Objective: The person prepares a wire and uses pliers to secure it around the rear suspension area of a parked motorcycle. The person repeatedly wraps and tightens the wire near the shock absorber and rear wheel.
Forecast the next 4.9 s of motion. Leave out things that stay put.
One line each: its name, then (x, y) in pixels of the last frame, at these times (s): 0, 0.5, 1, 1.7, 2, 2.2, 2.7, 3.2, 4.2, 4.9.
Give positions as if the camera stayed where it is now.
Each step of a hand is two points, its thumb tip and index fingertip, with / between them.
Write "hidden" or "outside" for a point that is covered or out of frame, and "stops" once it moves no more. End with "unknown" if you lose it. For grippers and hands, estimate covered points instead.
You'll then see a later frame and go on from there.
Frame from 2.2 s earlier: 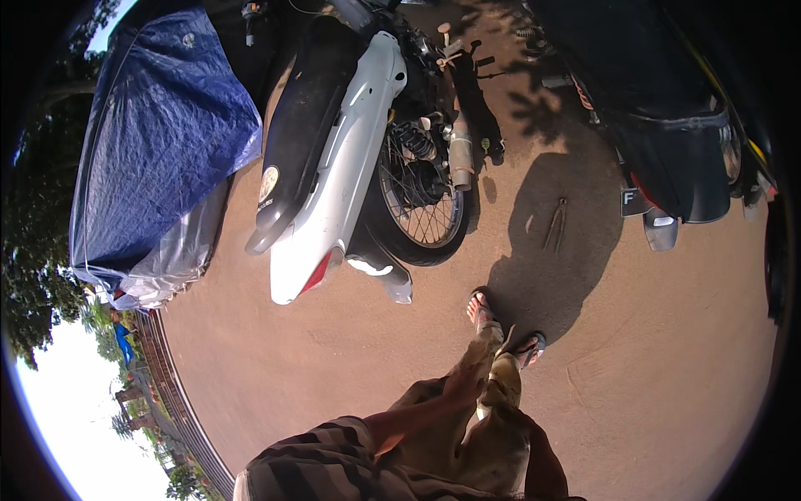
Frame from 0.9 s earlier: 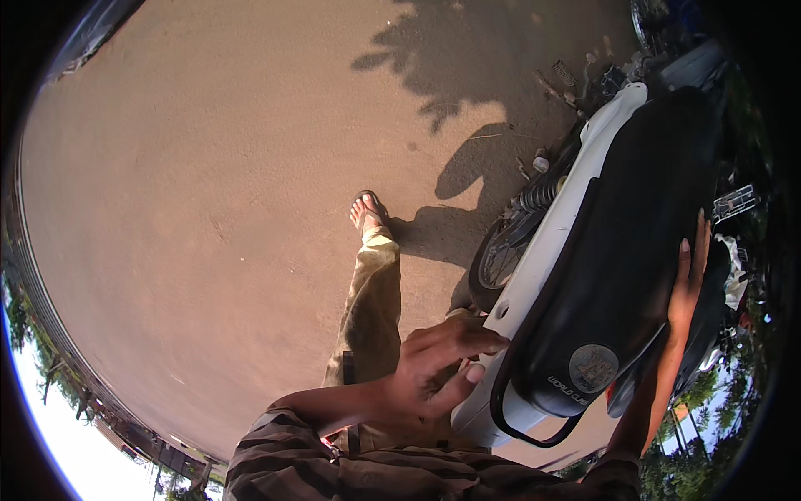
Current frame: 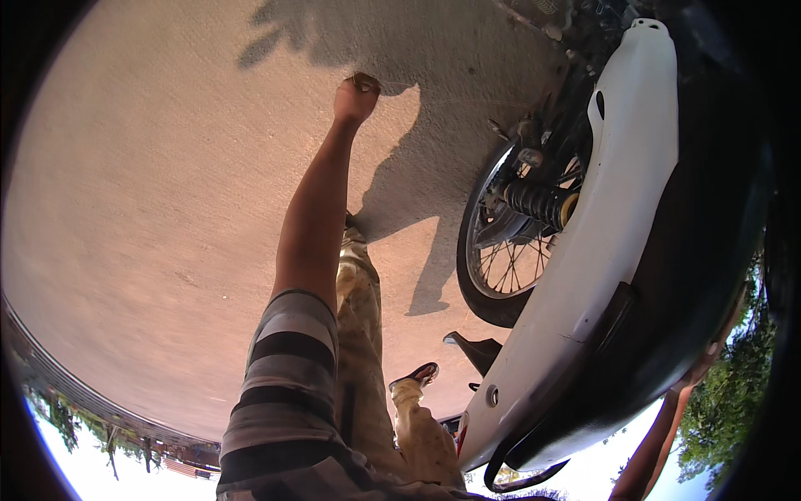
thin metal wire: (373, 88) (338, 212) (303, 485) outside outside outside outside outside outside outside
left hand: (383, 89)/(374, 83) (272, 203)/(287, 207) (308, 494)/(300, 474) outside outside outside outside outside outside outside
right hand: (713, 359)/(730, 320) (708, 302)/(736, 272) outside/(389, 498) outside outside outside unknown

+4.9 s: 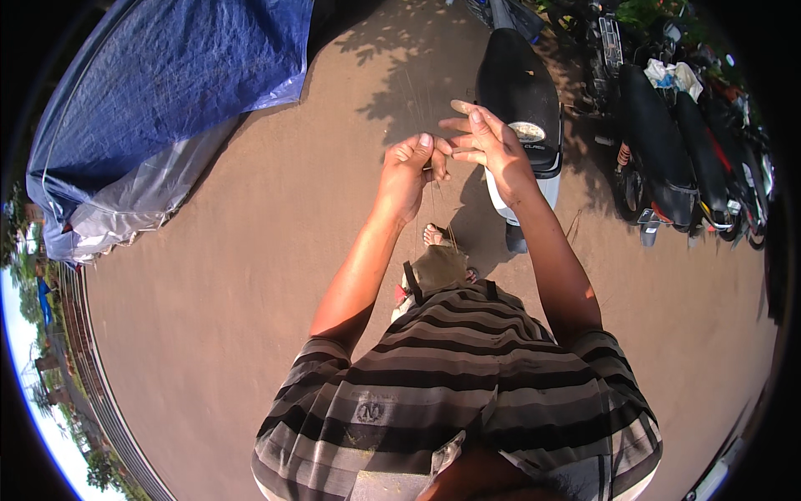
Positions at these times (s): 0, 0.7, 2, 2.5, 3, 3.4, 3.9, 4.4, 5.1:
thin metal wire: (433, 183) (358, 202) (524, 241) (522, 246) (509, 234) (525, 246) (557, 254) (514, 250) (536, 293)
left hand: (427, 137)/(447, 154) (219, 143)/(225, 138) (512, 251)/(509, 266) (511, 262)/(510, 277) (496, 246)/(492, 268) (472, 264)/(465, 258) (497, 274)/(484, 285) (478, 236)/(456, 245) (501, 259)/(492, 255)
right hand: (469, 115)/(450, 118) (483, 239)/(481, 251) (562, 278)/(568, 270) (542, 246)/(537, 253) (528, 256)/(541, 227) (576, 263)/(572, 256) (620, 253)/(612, 238) (558, 286)/(559, 265) (527, 342)/(535, 330)

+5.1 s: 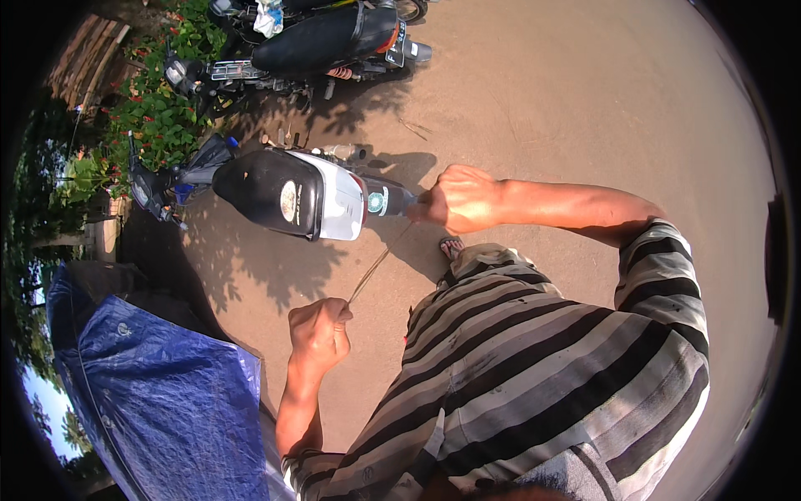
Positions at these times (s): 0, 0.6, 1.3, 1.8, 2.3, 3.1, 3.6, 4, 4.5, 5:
thin metal wire: (380, 258) (408, 256) (352, 277) (501, 215) (574, 91) (471, 37) (339, 47) (278, 88) (316, 124) (345, 137)
left hand: (338, 295)/(336, 302) (357, 283)/(358, 295) (333, 259)/(331, 252) (412, 199)/(413, 183) (499, 99)/(481, 109) (454, 65)/(452, 73) (306, 65)/(317, 74) (257, 106)/(266, 98) (302, 146)/(302, 140) (332, 153)/(336, 151)
right hand: (435, 268)/(425, 257) (477, 238)/(480, 232) (507, 246)/(513, 237) (582, 229)/(591, 227) (616, 105)/(617, 105) (491, 26)/(482, 24) (364, 36)/(359, 37) (302, 82)/(306, 84) (318, 116)/(324, 120) (347, 133)/(349, 136)

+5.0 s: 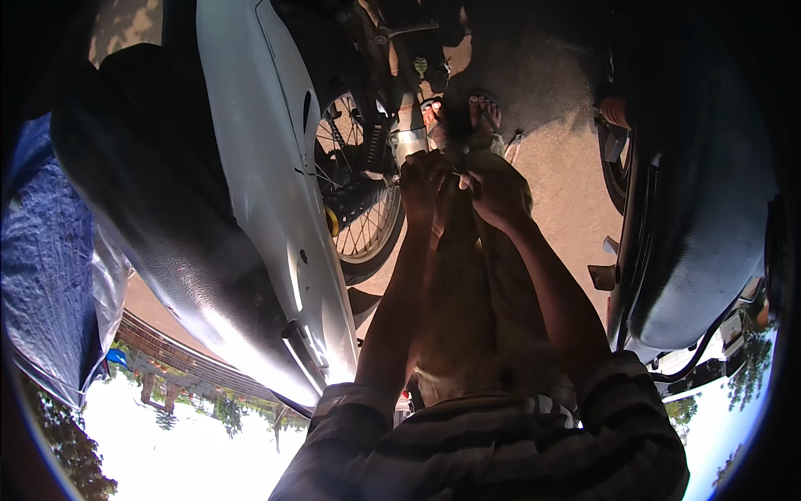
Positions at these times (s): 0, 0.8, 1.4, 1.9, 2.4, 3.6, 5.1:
thin metal wire: (458, 174) (455, 166) (451, 171) (448, 172) (449, 170) (455, 173) (415, 139)
left hand: (412, 162)/(421, 155) (403, 144)/(436, 131) (415, 136)/(433, 135) (422, 139)/(435, 135) (420, 143)/(436, 145) (430, 151)/(445, 161) (397, 143)/(400, 147)
right hand: (466, 178)/(463, 172) (463, 171)/(469, 196) (461, 174)/(451, 194) (456, 175)/(450, 193) (457, 179)/(456, 195) (468, 176)/(468, 196) (433, 142)/(431, 135)

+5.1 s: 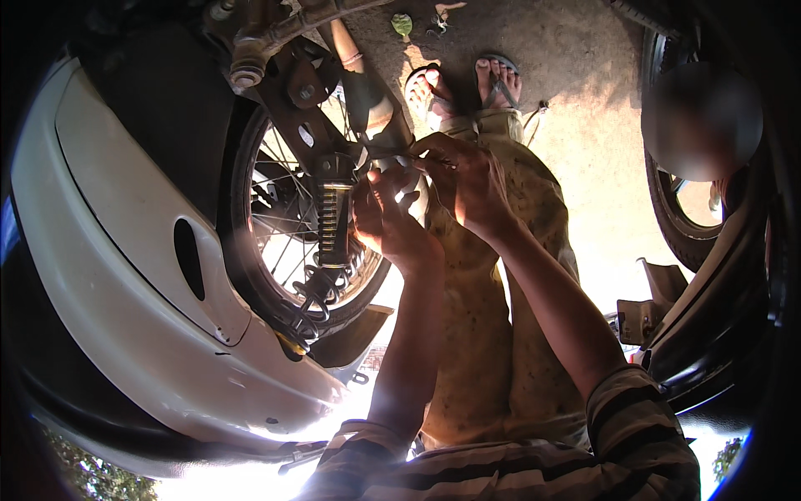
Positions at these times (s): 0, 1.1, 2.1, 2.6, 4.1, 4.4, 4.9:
thin metal wire: (400, 159) (462, 207) (392, 163) (379, 164) (367, 179) (386, 166) (398, 139)
left hand: (373, 176)/(381, 171) (415, 177)/(437, 182) (370, 165)/(375, 172) (358, 162)/(355, 161) (393, 185)/(397, 185) (408, 169)/(398, 171) (420, 146)/(423, 140)
right hand: (429, 159)/(426, 147) (473, 225)/(467, 215) (414, 167)/(408, 160) (390, 167)/(396, 141) (336, 156)/(320, 142) (289, 160)/(290, 153) (307, 125)/(302, 130)

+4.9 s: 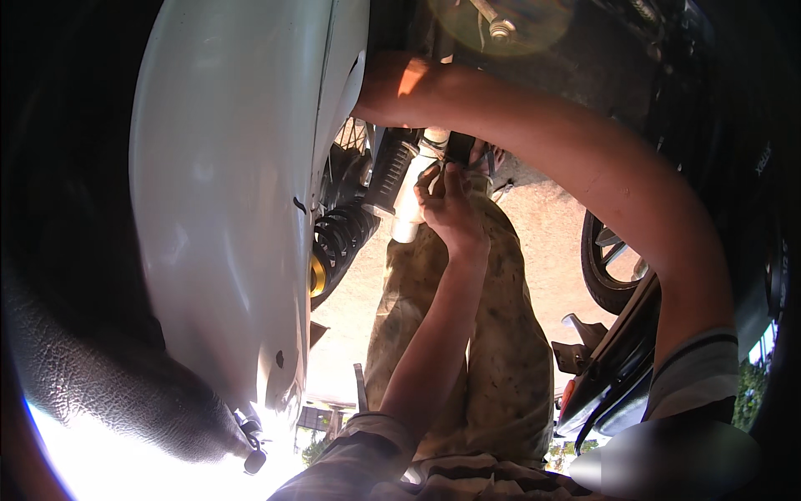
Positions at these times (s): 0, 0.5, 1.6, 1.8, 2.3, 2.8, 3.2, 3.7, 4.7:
metal pliers: (502, 190) (502, 190) (502, 190) (502, 190) (502, 190) (495, 193) (507, 191) (473, 161) (461, 121)
left hand: (446, 166)/(444, 164) (444, 151)/(454, 140) (459, 131)/(465, 113) (440, 112)/(455, 90) (467, 180)/(482, 169) (447, 266)/(454, 254) (449, 171)/(421, 123) (399, 108)/(391, 86) (405, 93)/(396, 87)
right hand: (372, 105)/(365, 106) (373, 101)/(367, 89) (378, 105)/(374, 97) (385, 113)/(384, 104) (553, 184)/(557, 175) (493, 184)/(507, 190) (520, 169)/(523, 168) (473, 187)/(463, 164) (479, 143)/(483, 138)

